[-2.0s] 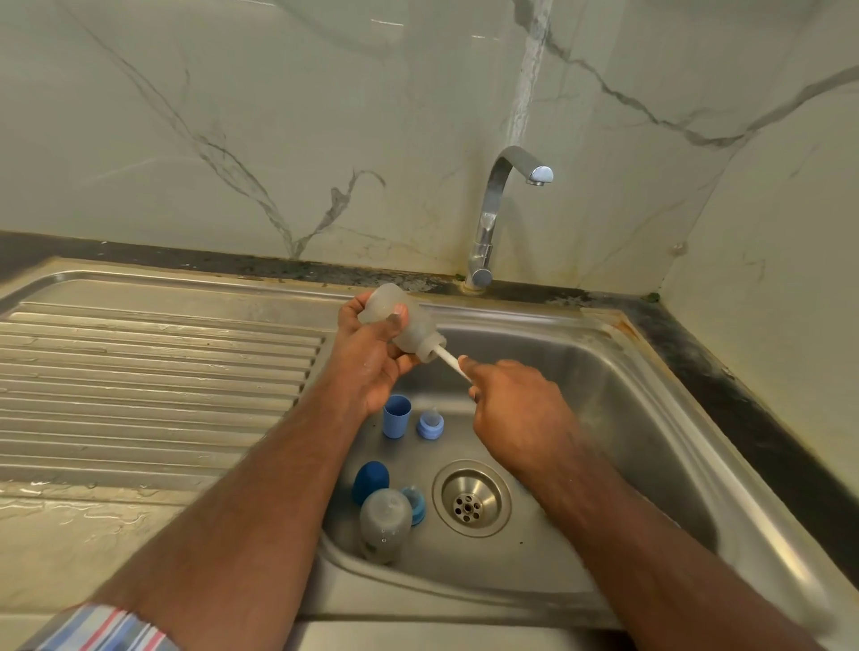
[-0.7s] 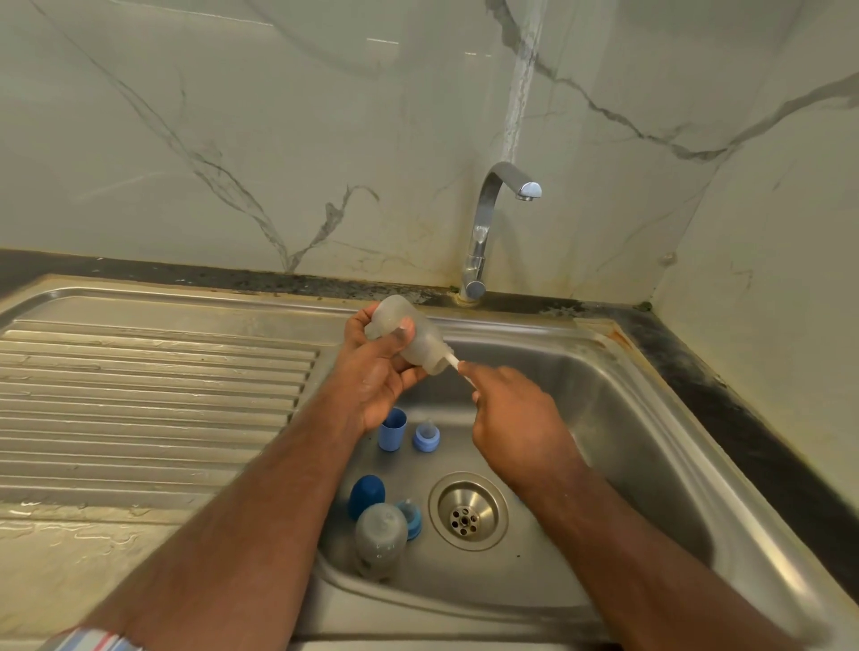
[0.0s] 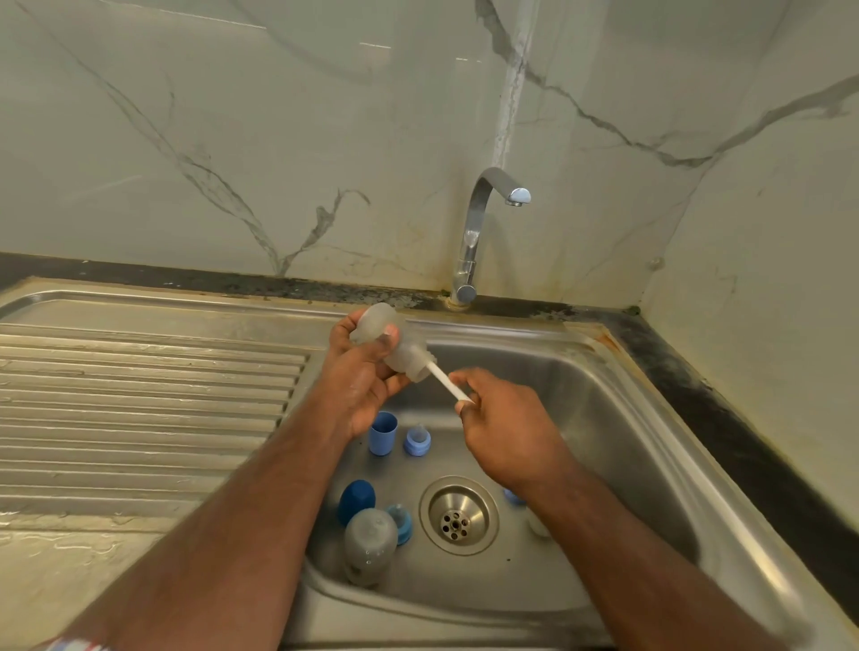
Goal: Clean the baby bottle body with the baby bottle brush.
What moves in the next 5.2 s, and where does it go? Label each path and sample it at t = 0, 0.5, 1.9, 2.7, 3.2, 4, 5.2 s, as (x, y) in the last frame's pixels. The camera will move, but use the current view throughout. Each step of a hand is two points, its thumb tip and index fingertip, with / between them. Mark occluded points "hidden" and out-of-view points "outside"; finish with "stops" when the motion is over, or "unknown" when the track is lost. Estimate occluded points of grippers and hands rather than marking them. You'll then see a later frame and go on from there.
translucent baby bottle body: (396, 342) (404, 347) (412, 351) (407, 346) (406, 338) (397, 334) (381, 325)
white and grey bottle brush: (456, 391) (451, 391) (461, 402) (463, 389) (451, 370) (454, 386) (445, 409)
left hand: (401, 334)/(379, 314) (406, 339)/(388, 318) (410, 335)/(400, 325) (404, 329)/(392, 317) (406, 329)/(385, 310) (397, 329)/(379, 305) (368, 315)/(370, 304)
right hand: (463, 397)/(447, 371) (460, 402)/(443, 365) (464, 408)/(452, 380) (469, 399)/(453, 362) (473, 400)/(459, 346) (461, 396)/(448, 355) (447, 414)/(425, 387)

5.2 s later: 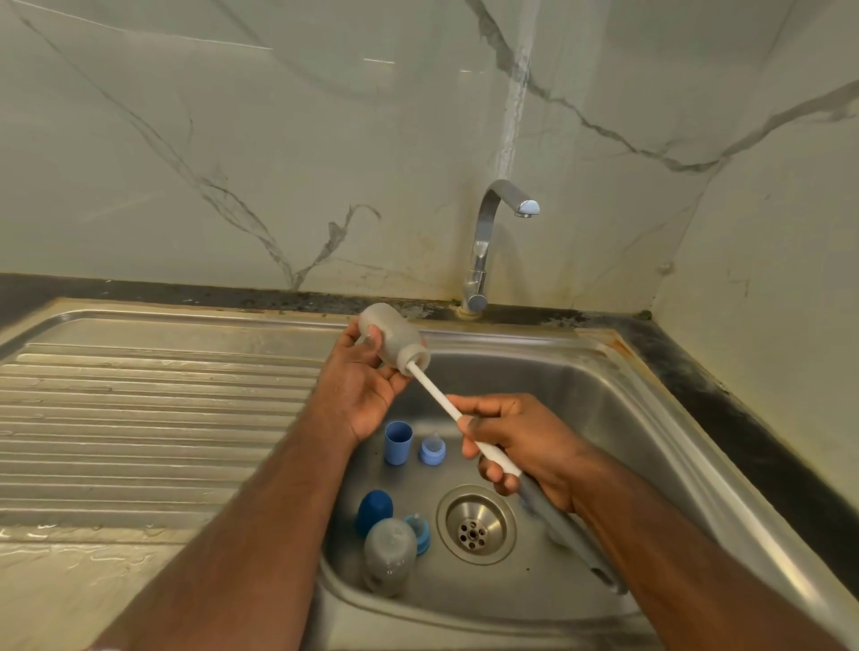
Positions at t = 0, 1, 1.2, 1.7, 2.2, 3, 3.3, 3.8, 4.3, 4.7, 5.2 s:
translucent baby bottle body: (395, 337) (398, 338) (396, 341) (397, 342) (407, 345) (413, 343) stops
white and grey bottle brush: (460, 419) (456, 413) (454, 406) (457, 401) (457, 397) (455, 412) (461, 399) (462, 411) (471, 386) (458, 406) (462, 403)
left hand: (382, 327)/(383, 317) (383, 331)/(386, 324) (384, 334)/(382, 325) (393, 335)/(378, 315) (403, 339)/(390, 316) (405, 337)/(401, 317) (407, 344)/(400, 323) (406, 342)/(400, 322) (403, 336)/(406, 341) (406, 340)/(404, 335) (413, 344)/(403, 333)
right hand: (462, 424)/(440, 397) (453, 414)/(439, 387) (465, 421)/(449, 388) (466, 409)/(449, 374) (463, 407)/(452, 372) (451, 412)/(438, 379) (466, 407)/(452, 375) (458, 410)/(448, 378) (472, 412)/(455, 349) (466, 410)/(445, 366) (473, 413)/(453, 374)

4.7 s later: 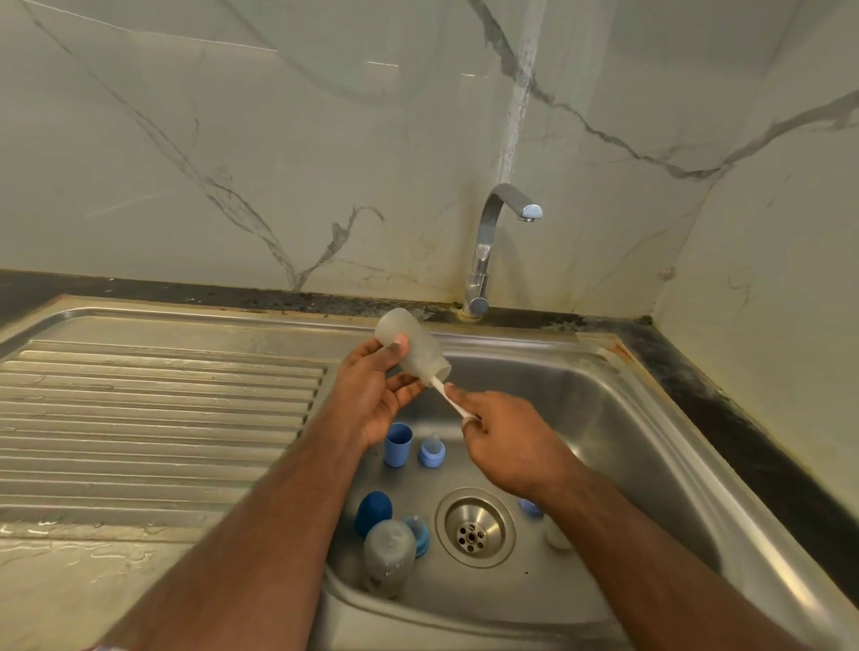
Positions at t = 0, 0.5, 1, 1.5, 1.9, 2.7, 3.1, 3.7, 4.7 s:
translucent baby bottle body: (415, 346) (419, 347) (416, 345) (413, 335) (399, 340) (384, 336) (398, 334) (405, 336) (388, 332)
white and grey bottle brush: (459, 408) (464, 405) (468, 412) (464, 405) (453, 414) (447, 382) (469, 407) (460, 392) (457, 413)
left hand: (408, 342)/(406, 336) (415, 346)/(405, 334) (405, 342)/(415, 337) (427, 353)/(428, 350) (409, 336)/(405, 347) (388, 331)/(385, 340) (399, 331)/(407, 341) (406, 334)/(416, 341) (380, 327)/(393, 338)
right hand: (467, 412)/(446, 367) (474, 415)/(455, 376) (467, 415)/(451, 381) (472, 414)/(455, 378) (464, 421)/(446, 379) (477, 410)/(456, 363) (477, 413)/(458, 382) (472, 408)/(457, 367) (466, 423)/(441, 392)

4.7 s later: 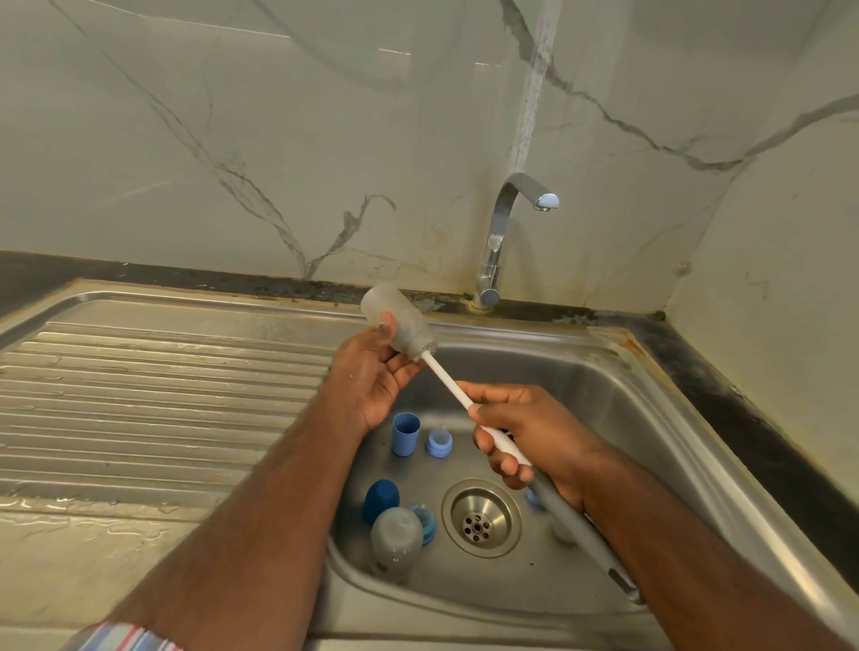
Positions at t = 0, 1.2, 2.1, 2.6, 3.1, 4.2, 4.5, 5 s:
translucent baby bottle body: (399, 321) (401, 323) (413, 334) (418, 332) (409, 324) (417, 334) (425, 339) (393, 334)
white and grey bottle brush: (467, 403) (468, 399) (469, 403) (470, 403) (465, 399) (475, 361) (478, 356) (488, 377)
left hand: (391, 315)/(403, 327) (397, 319)/(401, 330) (404, 323)/(414, 341) (414, 327)/(415, 338) (404, 320)/(409, 333) (418, 336)/(415, 322) (430, 344)/(416, 318) (394, 327)/(383, 324)
right hand: (476, 413)/(451, 382) (469, 399)/(453, 376) (477, 411)/(457, 368) (479, 413)/(459, 376) (474, 411)/(456, 374) (485, 382)/(479, 344) (489, 376)/(484, 339) (504, 395)/(492, 362)

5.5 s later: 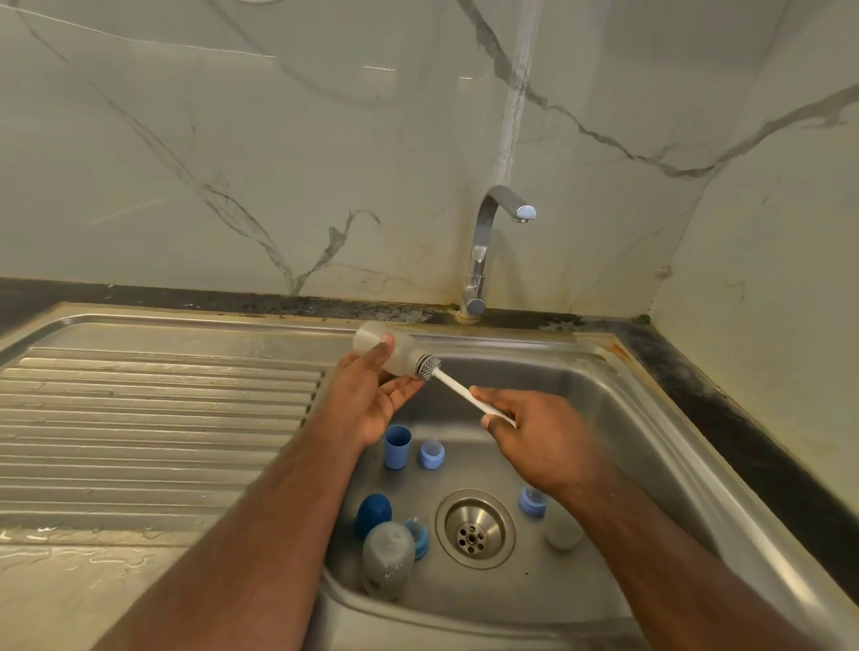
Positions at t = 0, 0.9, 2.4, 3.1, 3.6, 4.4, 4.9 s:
translucent baby bottle body: (395, 350) (424, 353) (427, 364) (421, 361) (425, 365) (420, 355) (415, 351)
white and grey bottle brush: (471, 397) (469, 372) (485, 370) (491, 368) (487, 366) (480, 370) (478, 382)
left hand: (395, 342)/(392, 347) (426, 346)/(419, 346) (435, 396)/(420, 337) (431, 384)/(409, 330) (438, 374)/(409, 331) (426, 356)/(407, 330) (416, 348)/(401, 329)
right hand: (483, 409)/(469, 377) (494, 415)/(467, 353) (500, 387)/(491, 358) (503, 383)/(498, 352) (499, 381)/(496, 353) (491, 390)/(483, 362) (488, 398)/(481, 370)

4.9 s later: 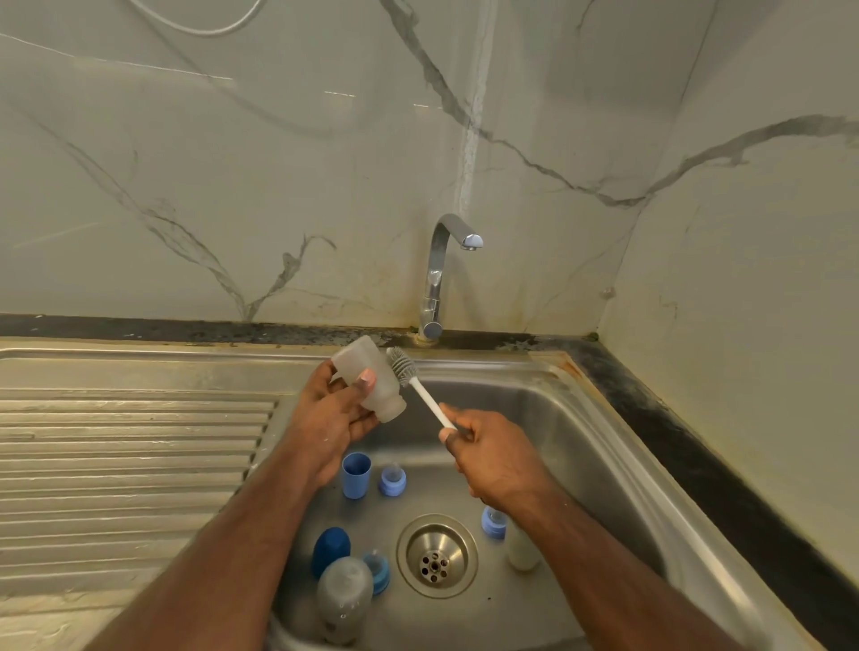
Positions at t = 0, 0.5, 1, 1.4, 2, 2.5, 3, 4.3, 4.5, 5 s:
translucent baby bottle body: (370, 377) (376, 380) (382, 379) (368, 382) (376, 387) (384, 392) (386, 387) (380, 385) (378, 385) (374, 377)
white and grey bottle brush: (434, 407) (426, 398) (440, 393) (420, 405) (427, 405) (436, 397) (440, 393) (450, 396) (438, 398) (433, 396)
left hand: (371, 375)/(357, 355) (376, 372)/(368, 363) (372, 365)/(374, 371) (359, 367)/(365, 371) (370, 373)/(376, 377) (386, 382)/(381, 371) (398, 391)/(376, 371) (382, 376)/(358, 366) (372, 372)/(363, 367) (354, 362)/(366, 375)
right hand: (444, 423)/(436, 394) (437, 413)/(434, 380) (447, 410)/(446, 381) (438, 425)/(429, 394) (441, 419)/(433, 389) (447, 413)/(442, 382) (449, 410)/(448, 380) (460, 409)/(454, 382) (450, 412)/(446, 383) (442, 414)/(439, 383)

